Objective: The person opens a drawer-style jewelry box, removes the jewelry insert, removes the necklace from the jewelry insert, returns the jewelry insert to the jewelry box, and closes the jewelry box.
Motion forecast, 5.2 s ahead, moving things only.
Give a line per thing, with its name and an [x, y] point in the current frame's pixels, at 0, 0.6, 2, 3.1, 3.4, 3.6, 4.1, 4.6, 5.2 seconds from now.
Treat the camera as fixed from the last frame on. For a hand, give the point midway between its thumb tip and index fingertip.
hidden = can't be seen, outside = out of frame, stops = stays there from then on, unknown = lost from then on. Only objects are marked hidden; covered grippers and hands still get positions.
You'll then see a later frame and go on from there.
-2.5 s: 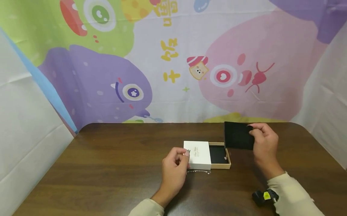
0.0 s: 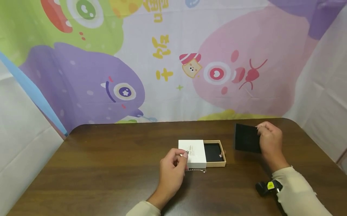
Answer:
black foam jewelry insert: [248, 139] [247, 140] [244, 143] [243, 148] [243, 148] [243, 148] [242, 151] stops
right hand: [252, 130] [250, 130] [249, 132] [247, 134] [247, 134] [247, 134] [248, 133] [247, 132] [242, 131]

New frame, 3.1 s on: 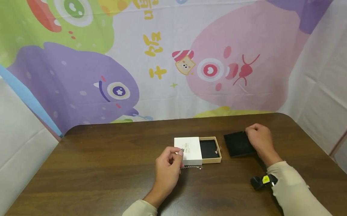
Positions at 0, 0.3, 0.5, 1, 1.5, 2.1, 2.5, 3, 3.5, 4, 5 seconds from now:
silver chain necklace: [187, 167] [186, 167] [187, 167] [187, 166] [186, 166] [188, 167] [190, 166] [187, 169] [175, 170] [164, 168] [159, 163]
left hand: [181, 150] [181, 150] [181, 150] [181, 150] [181, 150] [184, 151] [185, 151] [183, 149] [172, 144] [162, 136] [158, 126]
right hand: [242, 130] [242, 130] [242, 130] [244, 129] [242, 128] [237, 127] stops

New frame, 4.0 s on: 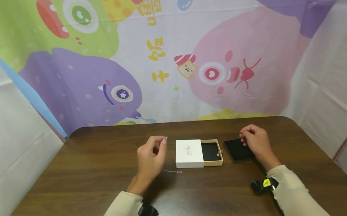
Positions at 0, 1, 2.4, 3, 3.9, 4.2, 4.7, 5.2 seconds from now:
silver chain necklace: [166, 170] [161, 164] [154, 162] [155, 163] [158, 164] stops
left hand: [164, 138] [160, 128] [158, 130] [160, 132] [163, 134] [164, 136] [165, 137] [166, 140]

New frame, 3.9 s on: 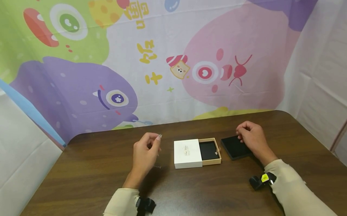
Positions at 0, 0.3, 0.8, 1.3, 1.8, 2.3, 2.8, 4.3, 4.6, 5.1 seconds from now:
left hand: [159, 136] [161, 137] [161, 139] [163, 142] [163, 146] [163, 146] [163, 146] [164, 148] stops

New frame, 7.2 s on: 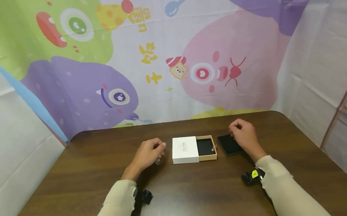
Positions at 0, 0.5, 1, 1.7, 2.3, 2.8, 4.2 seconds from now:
black foam jewelry insert: [231, 145] [231, 145] [231, 145] [231, 145] [229, 144] [231, 143] [229, 137]

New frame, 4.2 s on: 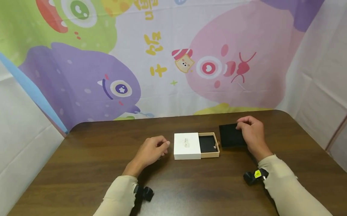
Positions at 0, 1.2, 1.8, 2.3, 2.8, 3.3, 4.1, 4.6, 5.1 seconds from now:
black foam jewelry insert: [233, 136] [231, 133] [230, 132] [228, 133] [225, 135] [223, 136] [218, 137] [216, 139] [214, 140]
right hand: [233, 123] [231, 122] [230, 122] [228, 123] [225, 123] [223, 124] [219, 125] [217, 127] [214, 127]

